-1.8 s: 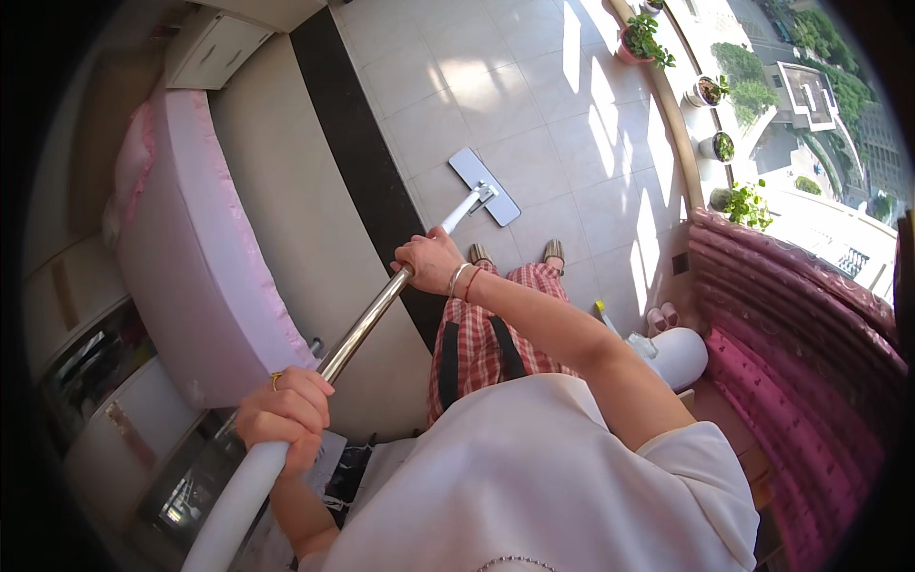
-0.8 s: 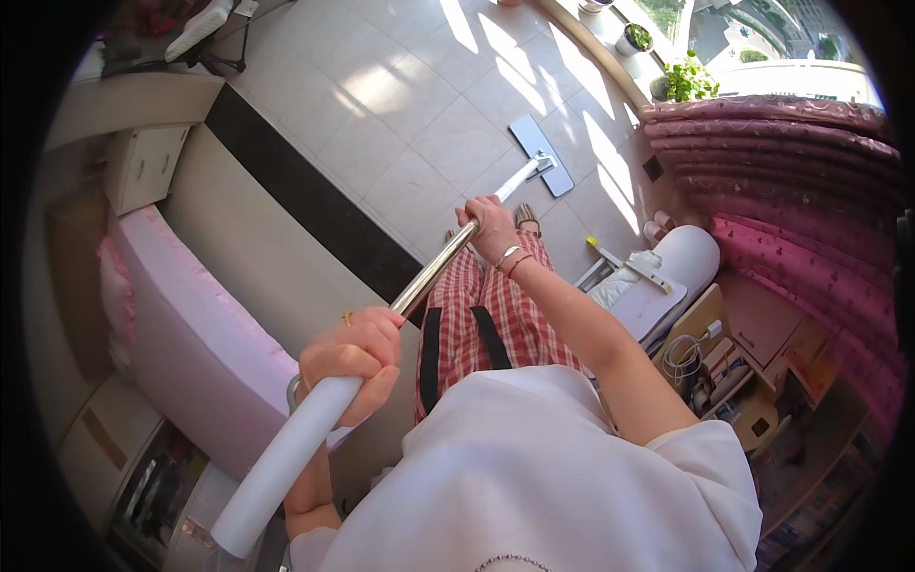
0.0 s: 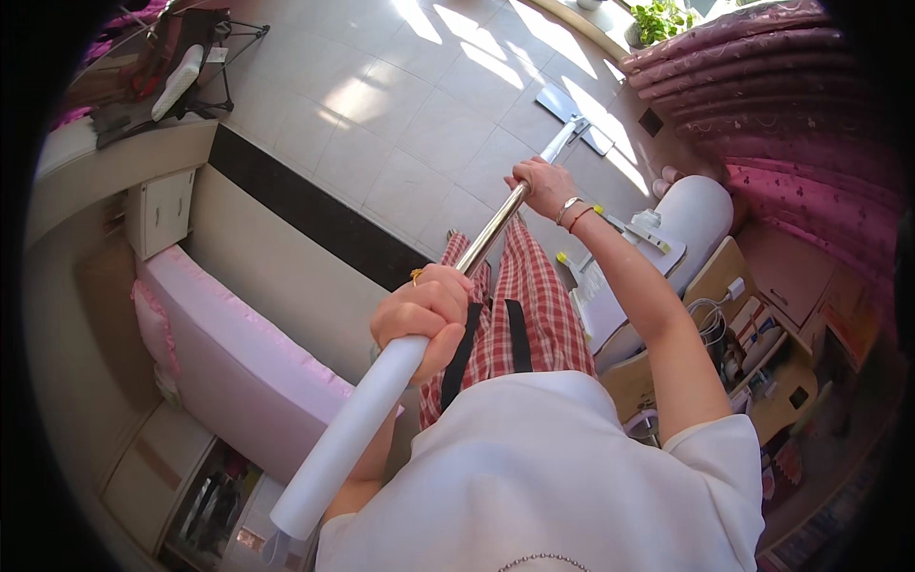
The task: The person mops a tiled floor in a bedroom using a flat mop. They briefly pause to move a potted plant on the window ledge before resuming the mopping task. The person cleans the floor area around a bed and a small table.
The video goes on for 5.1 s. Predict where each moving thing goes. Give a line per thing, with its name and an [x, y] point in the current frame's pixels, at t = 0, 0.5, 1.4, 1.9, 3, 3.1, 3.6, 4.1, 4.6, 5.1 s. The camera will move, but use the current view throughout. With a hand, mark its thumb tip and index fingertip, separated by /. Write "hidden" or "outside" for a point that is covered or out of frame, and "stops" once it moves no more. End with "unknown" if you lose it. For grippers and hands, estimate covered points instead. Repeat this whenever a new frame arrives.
flat mop with white and metal handle: [510, 206] [532, 228] [380, 360] [436, 390] [369, 342] [381, 344] [458, 342] [391, 341] [309, 336] [328, 336]
left hand: [463, 325]/[446, 332] [473, 320]/[459, 328] [306, 452]/[295, 453] [372, 465]/[359, 468] [297, 454]/[287, 447] [310, 459]/[300, 453] [393, 444]/[379, 446] [322, 452]/[306, 453] [252, 459]/[238, 455] [245, 417]/[242, 409]
right hand: [510, 180]/[525, 186] [536, 195]/[546, 202] [392, 323]/[399, 326] [451, 345]/[455, 350] [389, 299]/[398, 300] [402, 301]/[411, 303] [476, 298]/[484, 300] [408, 289]/[414, 297] [325, 295]/[341, 297] [367, 291]/[378, 303]

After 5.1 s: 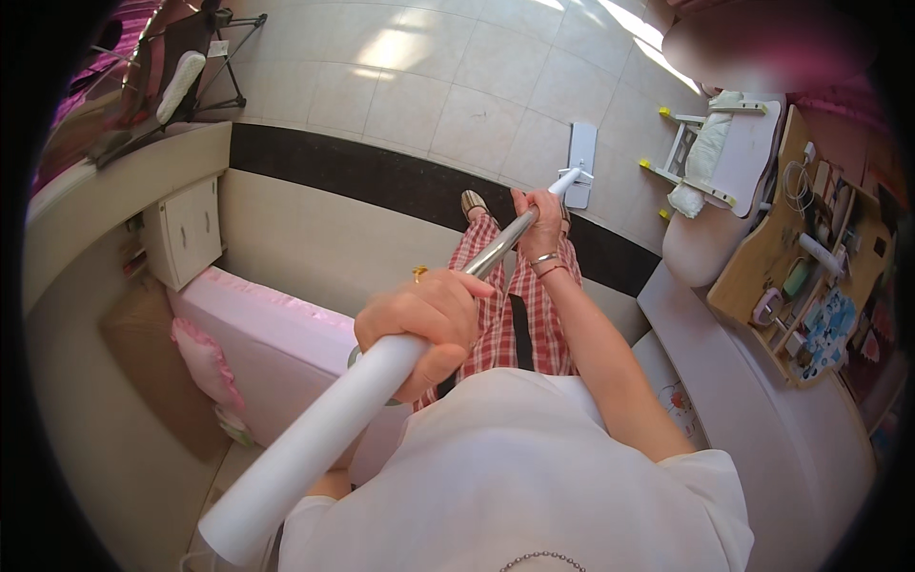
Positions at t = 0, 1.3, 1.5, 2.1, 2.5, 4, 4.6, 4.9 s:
flat mop with white and metal handle: [520, 225] [327, 275] [317, 279] [377, 223] [292, 220] [686, 185] [676, 241] [660, 280]
left hand: [474, 360]/[454, 351] [205, 424]/[216, 426] [181, 407]/[200, 415] [225, 335]/[238, 349] [151, 401]/[167, 408] [775, 441]/[750, 382] [738, 423]/[705, 417] [722, 454]/[693, 451]
right hand: [512, 195]/[528, 207] [355, 261]/[361, 258] [339, 270]/[349, 267] [396, 210]/[412, 211] [308, 218]/[329, 208] [593, 113]/[606, 133] [604, 181]/[612, 193] [589, 219]/[596, 231]

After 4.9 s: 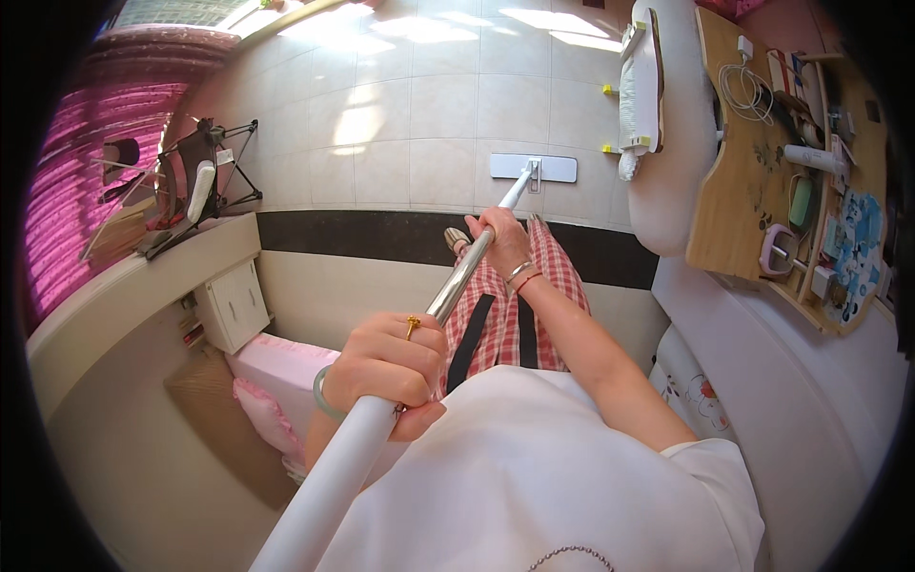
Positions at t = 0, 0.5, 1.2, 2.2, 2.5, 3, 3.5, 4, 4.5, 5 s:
flat mop with white and metal handle: [480, 247] [451, 183] [477, 253] [250, 240] [252, 239] [322, 257] [425, 252] [498, 189] [481, 279] [432, 318]
left hand: [451, 404]/[406, 390] [385, 360]/[375, 340] [421, 389]/[397, 398] [211, 302]/[219, 305] [203, 298]/[212, 308] [227, 344]/[238, 353] [312, 362]/[320, 372] [488, 314]/[459, 325] [457, 420]/[428, 427] [354, 461]/[350, 463]
right hand: [468, 219]/[485, 228] [448, 163]/[471, 164] [474, 222]/[487, 229] [276, 232]/[282, 225] [274, 233]/[284, 228] [353, 243]/[366, 244] [435, 231]/[454, 232] [484, 168]/[501, 172] [475, 248]/[492, 253] [445, 287]/[467, 276]

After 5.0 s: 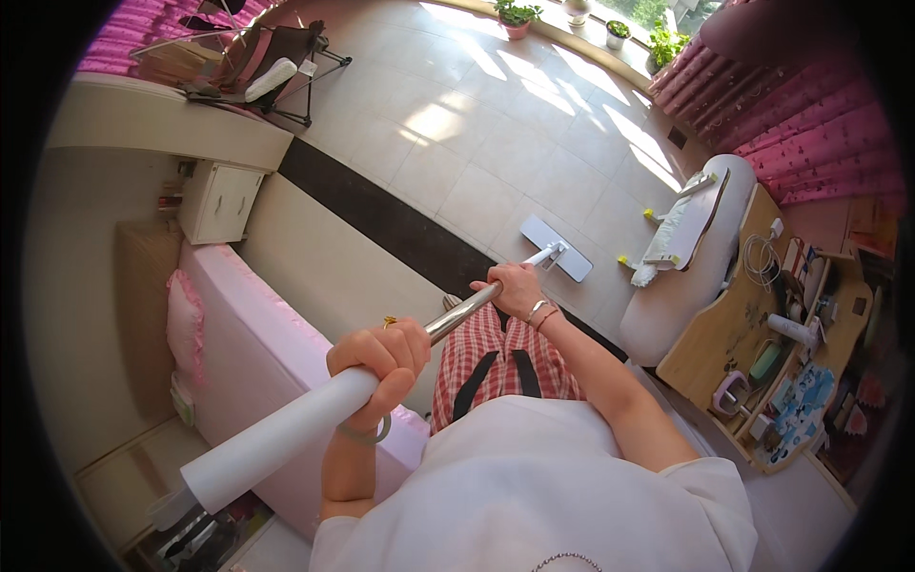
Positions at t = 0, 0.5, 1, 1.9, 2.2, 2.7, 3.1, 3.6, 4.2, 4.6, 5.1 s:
flat mop with white and metal handle: [486, 295] [335, 340] [320, 344] [252, 289] [237, 264] [224, 260] [235, 290] [230, 380] [230, 339] [248, 326] [259, 333]
left hand: [410, 371]/[388, 378] [219, 487]/[224, 452] [255, 405]/[248, 406] [210, 334]/[201, 345] [193, 294]/[184, 303] [177, 278]/[173, 290] [190, 328]/[187, 336] [208, 408]/[207, 415] [190, 380]/[187, 388] [205, 368]/[206, 374] [221, 379]/[220, 385]
right hand: [474, 288]/[494, 289] [353, 316]/[379, 318] [348, 320]/[360, 321] [288, 279]/[289, 280] [277, 257]/[278, 257] [262, 255]/[268, 249] [276, 278]/[276, 278] [253, 385]/[251, 376] [272, 319]/[269, 332] [287, 296]/[285, 304] [294, 300]/[293, 311]

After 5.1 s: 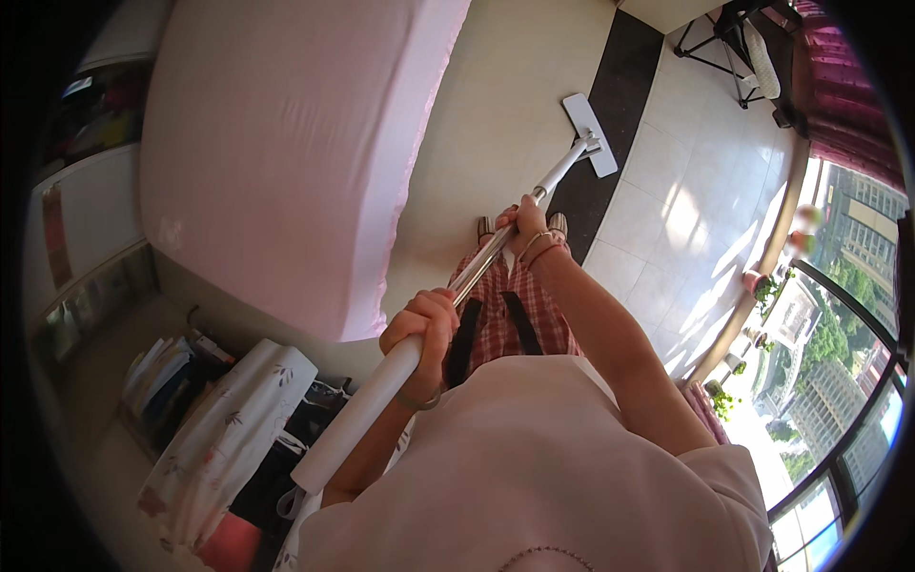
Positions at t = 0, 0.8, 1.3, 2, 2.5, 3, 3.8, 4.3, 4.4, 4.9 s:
flat mop with white and metal handle: [503, 236] [536, 175] [462, 214] [533, 177] [575, 120] [448, 228] [458, 216] [528, 112] [562, 80] outside
left hand: [442, 316]/[436, 331] [489, 221]/[480, 237] [361, 287]/[360, 302] [520, 199]/[509, 236] [569, 125]/[569, 160] [398, 285]/[393, 323] [410, 274]/[407, 310] [493, 136]/[479, 161] [541, 85]/[528, 106] outside
right hand: [524, 193]/[513, 207] [555, 146]/[547, 152] [482, 182]/[471, 192] [538, 153]/[529, 162] [584, 98]/[574, 105] [461, 189]/[450, 207] [470, 185]/[460, 199] [547, 97]/[539, 105] [580, 71]/[572, 78] [578, 19]/[566, 20]

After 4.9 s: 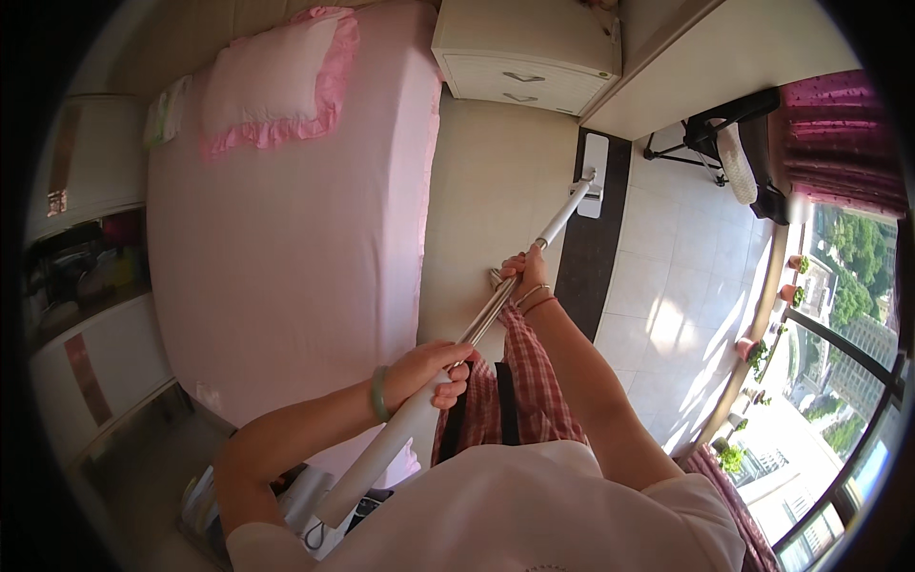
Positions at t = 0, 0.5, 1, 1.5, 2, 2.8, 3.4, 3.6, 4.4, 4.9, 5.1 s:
flat mop with white and metal handle: [509, 283] [485, 242] [453, 362] [442, 379] [438, 293] [465, 470] [413, 460] [405, 420] [410, 407] [414, 349] [425, 370]
left hand: [469, 348]/[475, 364] [449, 301]/[465, 313] [427, 433]/[445, 435] [423, 450]/[443, 452] [419, 364]/[442, 361] [460, 536]/[475, 527] [427, 542]/[413, 554] [397, 511]/[392, 525] [390, 494]/[396, 501] [401, 438]/[398, 450] [414, 456]/[414, 470]
right hand: [535, 242]/[523, 256] [504, 193]/[497, 210] [464, 295]/[457, 317] [448, 313]/[443, 332] [439, 233]/[437, 249] [457, 419]/[459, 436] [416, 413]/[416, 415] [410, 371]/[411, 370] [424, 378]/[422, 380] [431, 303]/[427, 307] [441, 331]/[438, 334]

